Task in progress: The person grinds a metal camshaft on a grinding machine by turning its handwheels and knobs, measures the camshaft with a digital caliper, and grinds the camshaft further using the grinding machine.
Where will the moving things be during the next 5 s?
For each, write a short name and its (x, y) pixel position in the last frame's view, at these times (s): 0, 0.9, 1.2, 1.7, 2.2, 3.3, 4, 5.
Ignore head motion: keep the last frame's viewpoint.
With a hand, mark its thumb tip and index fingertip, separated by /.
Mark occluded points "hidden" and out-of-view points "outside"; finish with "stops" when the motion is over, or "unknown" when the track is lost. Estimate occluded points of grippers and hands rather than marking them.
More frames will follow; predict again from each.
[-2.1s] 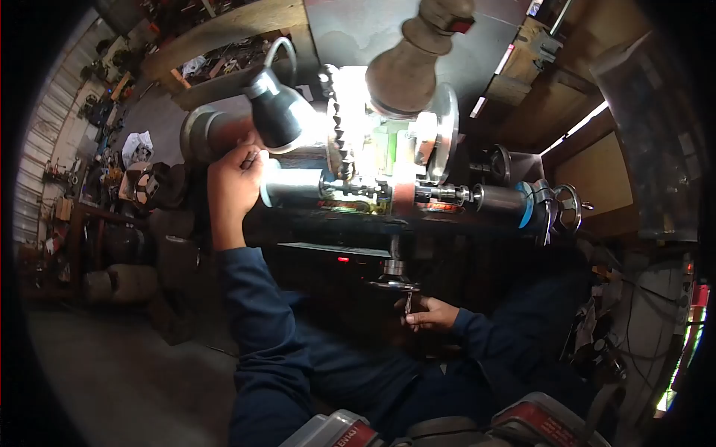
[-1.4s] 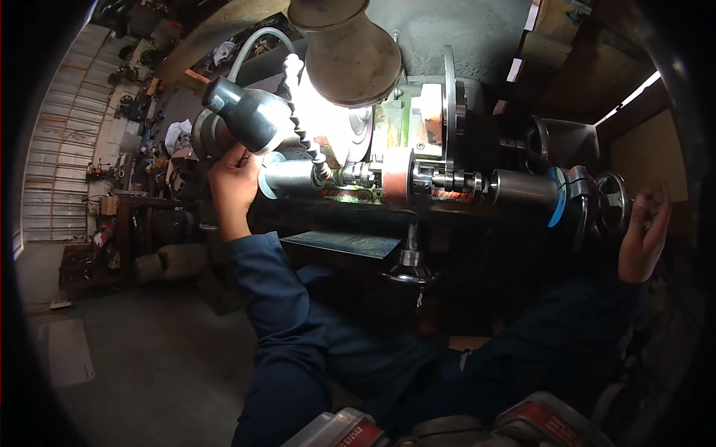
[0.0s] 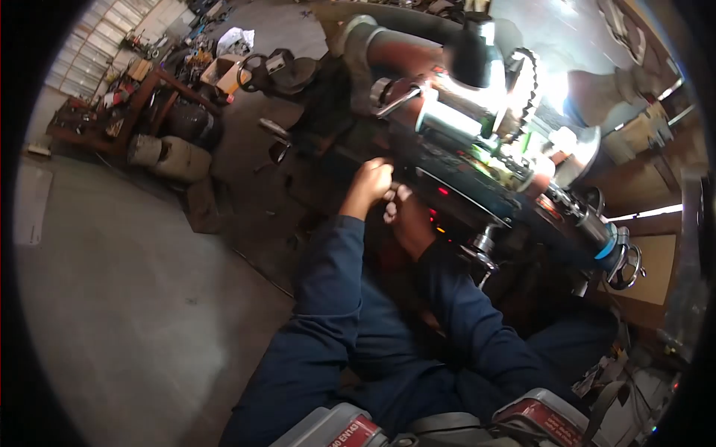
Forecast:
left hand: (385, 165)/(387, 164) (406, 160)/(401, 167) (404, 157)/(403, 168) (410, 164)/(406, 154) (411, 171)/(409, 177) (496, 270)/(495, 236) (501, 283)/(498, 243) (449, 84)/(442, 64)
right hand: (403, 186)/(388, 184) (408, 169)/(405, 170) (408, 168)/(411, 175) (383, 245)/(375, 252) (464, 355)/(463, 340) (644, 260)/(649, 251) (642, 267)/(646, 256) (641, 249)/(639, 244)

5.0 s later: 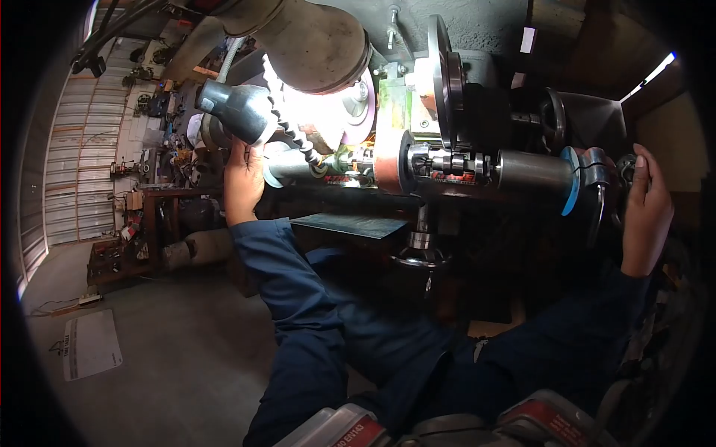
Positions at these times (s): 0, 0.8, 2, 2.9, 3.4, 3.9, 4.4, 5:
left hand: (258, 140)/(250, 123) (262, 137)/(258, 129) (253, 152)/(251, 144) (255, 150)/(252, 140) (257, 148)/(253, 137) (242, 152)/(233, 144) (441, 273)/(414, 235) (436, 271)/(417, 237)
right hand: (644, 159)/(640, 148) (635, 228)/(653, 209) (649, 183)/(648, 161) (642, 161)/(637, 145) (631, 143)/(632, 147) (624, 139)/(628, 141) (638, 156)/(639, 144) (646, 178)/(647, 158)

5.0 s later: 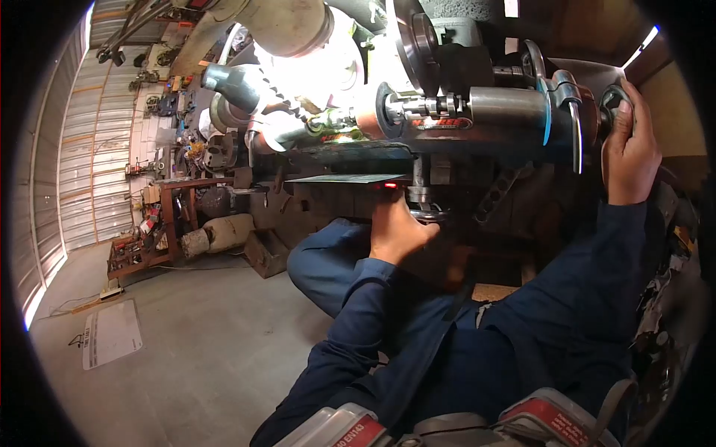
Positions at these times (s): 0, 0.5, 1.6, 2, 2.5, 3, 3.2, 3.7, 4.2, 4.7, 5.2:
spoked metal handwheel: (612, 115) (612, 114) (610, 111) (611, 108) (611, 108) (612, 107) (613, 101) (613, 106) (619, 112) (626, 124) (616, 115)
chrome handwheel with crank handle: (422, 213) (420, 214) (420, 214) (420, 214) (420, 214) (420, 214) (420, 214) (425, 188) (424, 206) (420, 201) (420, 212)
left hand: (431, 221)/(411, 189) (402, 215)/(397, 188) (411, 215)/(407, 203) (411, 212)/(407, 199) (410, 219)/(405, 203) (413, 220)/(405, 202) (408, 218)/(398, 200) (444, 208)/(418, 164) (429, 215)/(425, 184) (418, 206)/(430, 178) (409, 217)/(416, 177)
right hand: (626, 102)/(624, 84) (625, 102)/(623, 82) (626, 102)/(622, 82) (624, 101)/(620, 79) (621, 89)/(617, 75) (620, 86)/(616, 74) (629, 94)/(626, 73) (616, 139)/(635, 118) (622, 139)/(643, 118) (621, 140)/(643, 121) (626, 127)/(637, 103)

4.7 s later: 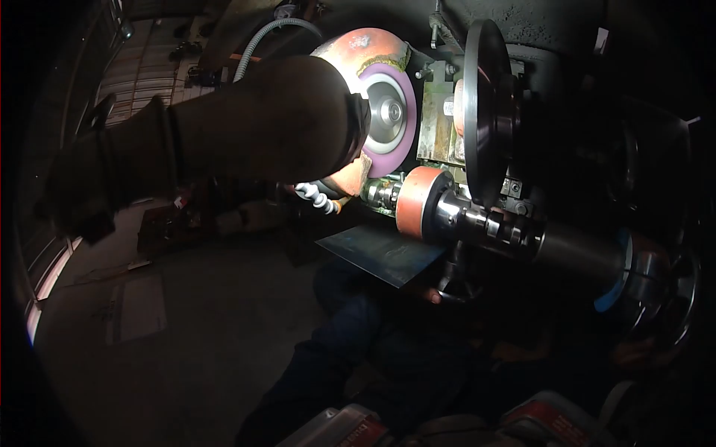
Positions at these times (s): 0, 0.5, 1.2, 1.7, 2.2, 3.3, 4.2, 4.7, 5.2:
spoked metal handwheel: (682, 302) (678, 306) (672, 318) (673, 315) (672, 316) (674, 313) (679, 288) (675, 312) (676, 303)
left hand: (450, 301)/(471, 259) (440, 300)/(458, 251) (430, 303)/(460, 260) (425, 305)/(459, 264) (255, 221)/(257, 211) (284, 168)/(278, 158) stops

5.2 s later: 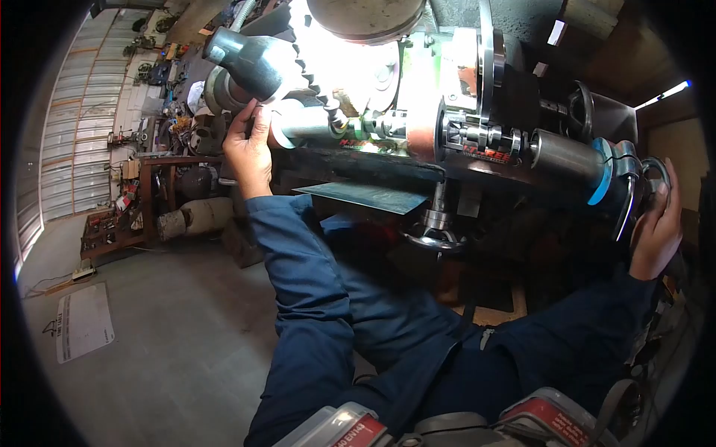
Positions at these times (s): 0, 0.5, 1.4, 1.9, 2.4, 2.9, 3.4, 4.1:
right hand: (665, 183)/(667, 161) (656, 155)/(654, 147) (644, 159)/(645, 161) (648, 151)/(646, 142) (659, 230)/(676, 207) (675, 195)/(672, 171) (667, 217)/(672, 194) (674, 188)/(671, 167)

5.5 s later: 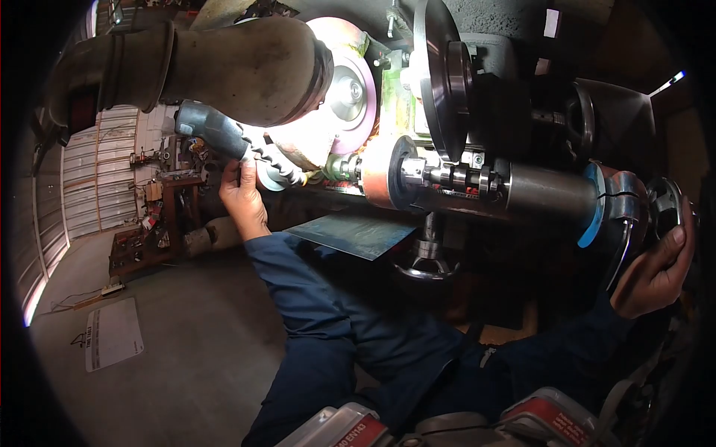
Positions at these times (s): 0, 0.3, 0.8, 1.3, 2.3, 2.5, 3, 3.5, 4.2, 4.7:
right hand: (686, 231)/(685, 200) (685, 221)/(683, 190) (680, 199)/(679, 178) (684, 221)/(683, 194) (674, 249)/(687, 225) (678, 242)/(685, 216) (678, 211)/(681, 186) (672, 179)/(671, 168) (666, 170)/(668, 167) (673, 181)/(672, 169)

